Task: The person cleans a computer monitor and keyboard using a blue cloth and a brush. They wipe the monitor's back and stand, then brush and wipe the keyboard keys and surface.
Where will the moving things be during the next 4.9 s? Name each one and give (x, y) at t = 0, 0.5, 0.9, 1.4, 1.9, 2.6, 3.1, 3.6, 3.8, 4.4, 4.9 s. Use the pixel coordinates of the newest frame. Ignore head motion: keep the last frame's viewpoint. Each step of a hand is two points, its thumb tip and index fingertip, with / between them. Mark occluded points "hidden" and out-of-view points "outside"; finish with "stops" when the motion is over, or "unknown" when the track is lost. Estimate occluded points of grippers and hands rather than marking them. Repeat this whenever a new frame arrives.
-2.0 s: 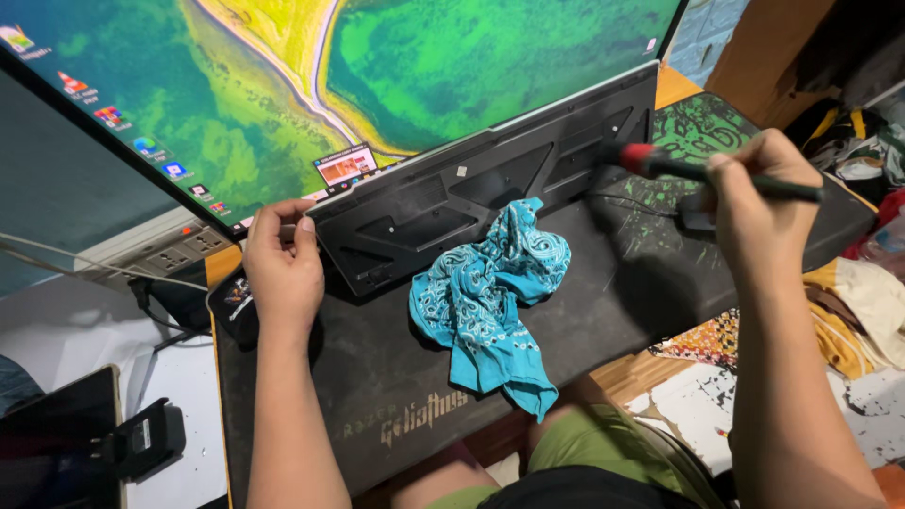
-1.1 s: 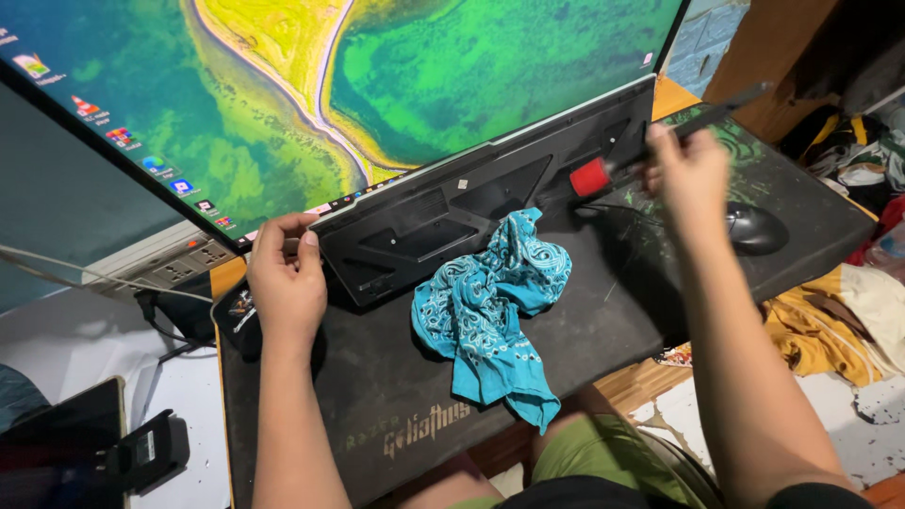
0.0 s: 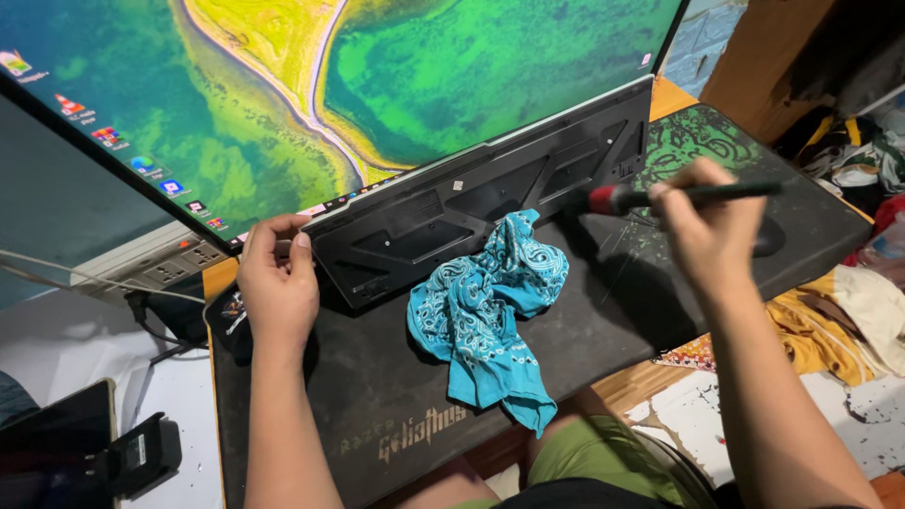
black brush with red collar: (667, 197) (740, 163) (715, 178) (750, 156) (387, 337) (475, 293) (420, 313) (402, 352) (344, 462) (329, 446) (329, 446)
blue paisley cloth: (488, 311) (488, 311) (488, 311) (488, 311) (488, 311) (488, 311) (488, 311) (488, 311) (488, 311) (491, 322) (527, 307)
right hand: (680, 170)/(687, 186) (723, 171)/(730, 189) (721, 165)/(732, 186) (740, 147)/(751, 165) (414, 342)/(416, 328) (494, 285)/(498, 282) (450, 294)/(467, 294) (435, 348)/(439, 335) (434, 455)/(420, 442) (482, 331)/(469, 284) (561, 267)/(577, 234)

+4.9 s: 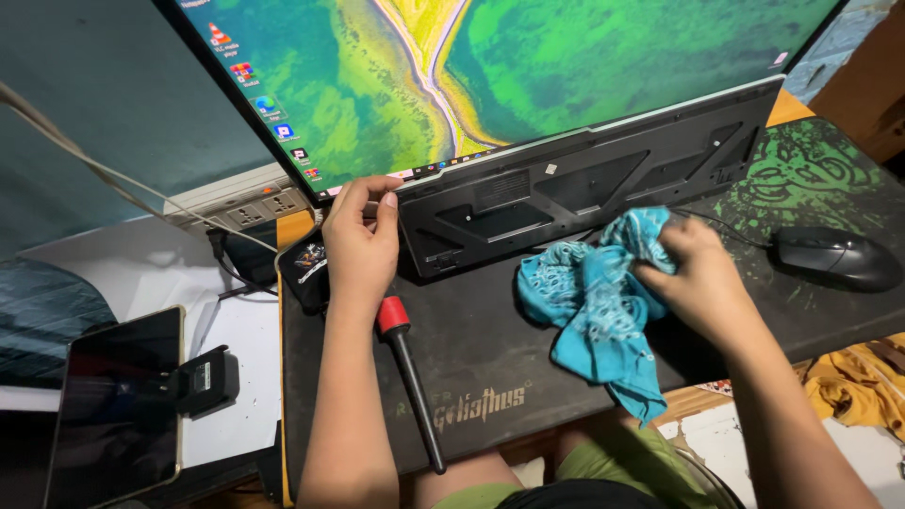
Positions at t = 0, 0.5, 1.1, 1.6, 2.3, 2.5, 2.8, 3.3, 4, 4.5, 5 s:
blue paisley cloth: (597, 304) (575, 336) (611, 306) (643, 292) (643, 292) (643, 292) (614, 307) (526, 309) (534, 303) (558, 302) (551, 298)
left hand: (390, 195)/(395, 183) (390, 197)/(393, 191) (439, 256)/(400, 240) (451, 275)/(440, 249) (469, 280)/(454, 277) (415, 236)/(405, 226) (383, 204)/(381, 171) (387, 204)/(392, 186) (389, 208)/(396, 190) (394, 207)/(399, 192) (436, 199)/(417, 171)
right hand: (644, 268)/(668, 236) (519, 286)/(494, 243) (630, 228)/(640, 219) (738, 203)/(746, 173) (747, 202)/(748, 189) (734, 198)/(761, 195) (636, 251)/(643, 219) (500, 264)/(480, 244) (521, 262)/(505, 229) (574, 242)/(566, 215) (555, 247)/(554, 218)

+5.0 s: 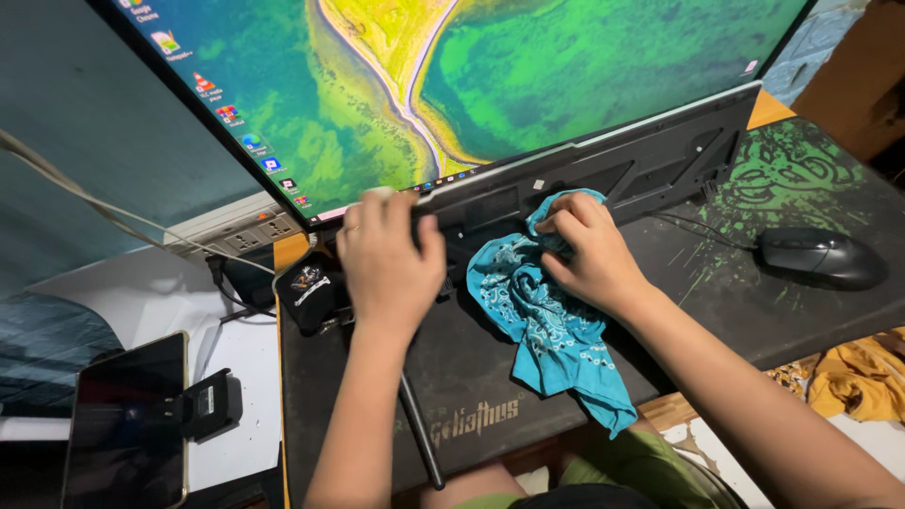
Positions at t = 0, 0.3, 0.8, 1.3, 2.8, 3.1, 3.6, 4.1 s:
black computer keyboard: (570, 195) (566, 195) (566, 198) (564, 198) (569, 203) (549, 214) stops
blue paisley cloth: (547, 308) (552, 309) (564, 318) (563, 321) (649, 247) (650, 263) (603, 278) (604, 270)
left hand: (429, 219)/(409, 193) (487, 217)/(441, 180) (512, 214)/(519, 163) (511, 221)/(518, 165) (518, 226)/(532, 169) (523, 227)/(532, 172) stops
right hand: (549, 258)/(545, 231) (553, 259)/(549, 234) (556, 245)/(553, 222) (553, 250)/(548, 233) (745, 167)/(749, 168) (737, 194)/(740, 197) (592, 217)/(601, 196) (613, 192)/(626, 175)

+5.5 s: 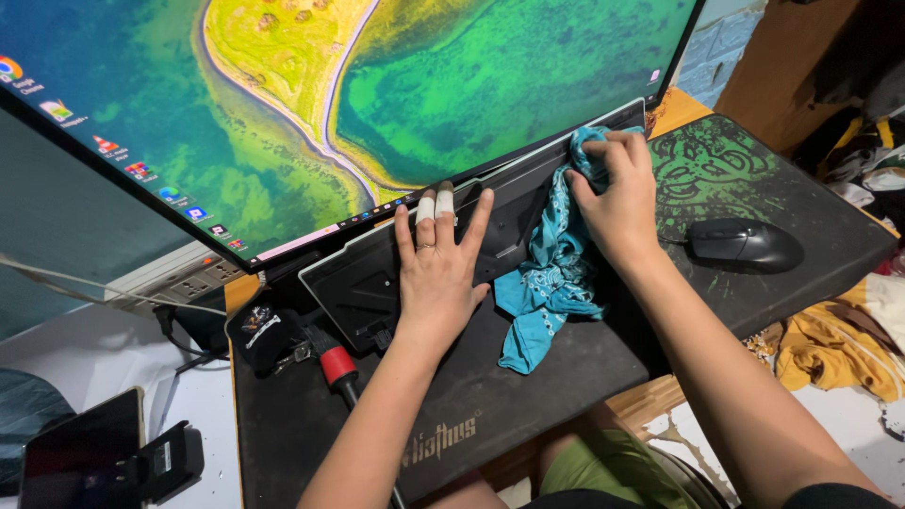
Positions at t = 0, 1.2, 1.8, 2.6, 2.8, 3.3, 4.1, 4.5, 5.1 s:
blue paisley cloth: (559, 262) (539, 296) (541, 296) (548, 292) (535, 293) (543, 283) (569, 269) (577, 268) (580, 278)
left hand: (485, 290)/(487, 190) (473, 271)/(493, 191) (478, 275)/(497, 195) (462, 263)/(486, 191) (477, 283)/(485, 198) (483, 285)/(490, 199) (486, 291)/(492, 203) stops
right hand: (567, 178)/(586, 153) (503, 290)/(502, 278) (501, 295)/(492, 284) (497, 282)/(475, 249) (519, 283)/(497, 256) (543, 254)/(522, 230) (587, 184)/(580, 163) (592, 173)/(589, 155) (629, 211)/(630, 197)

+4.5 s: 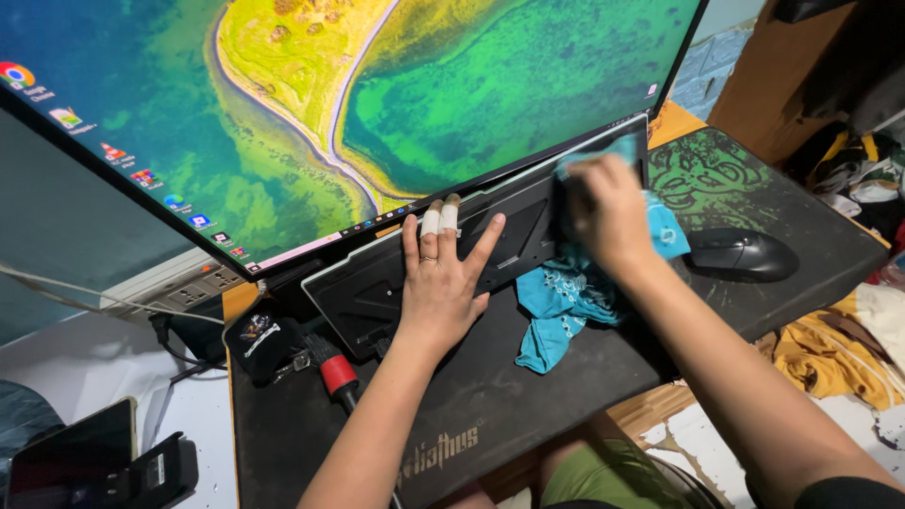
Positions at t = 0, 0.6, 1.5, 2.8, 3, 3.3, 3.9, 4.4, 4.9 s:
black computer keyboard: (485, 238) (483, 239) (486, 238) (493, 239) (494, 240) (500, 241) (489, 231) (509, 251) (508, 246)
blue paisley cloth: (577, 276) (579, 287) (588, 274) (543, 299) (539, 298) (538, 294) (520, 261) (517, 295) (511, 293)
left hand: (488, 297)/(500, 213) (487, 297)/(500, 211) (485, 294)/(504, 214) (488, 294)/(507, 217) (487, 291)/(509, 215) (484, 305)/(492, 217) (414, 266)/(402, 228) (433, 293)/(419, 237) (421, 323)/(349, 249)
right hand: (591, 183)/(588, 166) (626, 221)/(627, 207) (660, 195)/(669, 182) (576, 228)/(562, 200) (543, 226)/(527, 168) (533, 229)/(518, 178) (481, 282)/(474, 259) (455, 321)/(441, 296) (459, 314)/(434, 289)

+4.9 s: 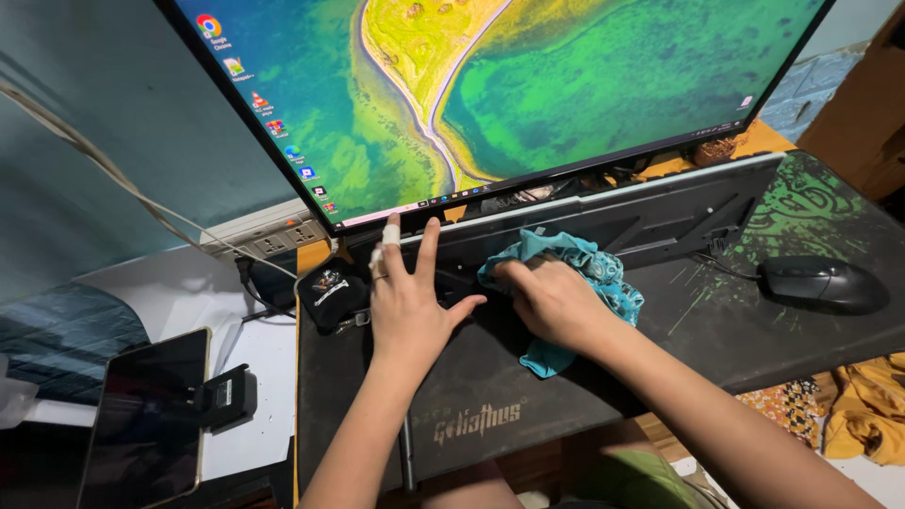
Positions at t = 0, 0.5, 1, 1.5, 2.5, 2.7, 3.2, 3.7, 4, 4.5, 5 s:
black computer keyboard: (580, 238) (574, 224) (587, 243) (589, 238) (611, 251) (621, 265) (618, 287) (604, 307) (605, 308) (603, 308) (585, 277)
blue paisley cloth: (573, 286) (576, 286) (577, 292) (585, 291) (618, 321) (647, 330) (710, 357) (705, 371) (692, 364) (685, 365) (668, 350)
left hand: (482, 300)/(431, 218) (472, 316)/(431, 213) (475, 318)/(436, 223) (452, 267)/(431, 224) (431, 264)/(433, 256) (436, 285)/(430, 277) (460, 349)/(442, 332) (473, 395)/(455, 343) (479, 408)/(427, 297) (468, 418)/(443, 282) (457, 380)/(429, 261)
right hand: (518, 298)/(499, 270) (504, 302)/(494, 280) (503, 305)/(488, 275) (543, 283)/(550, 278) (593, 301)/(597, 300) (660, 330)/(681, 284) (744, 328)/(722, 327) (778, 357)/(757, 349) (745, 339)/(718, 324) (741, 342)/(711, 315) (726, 312)/(706, 297)

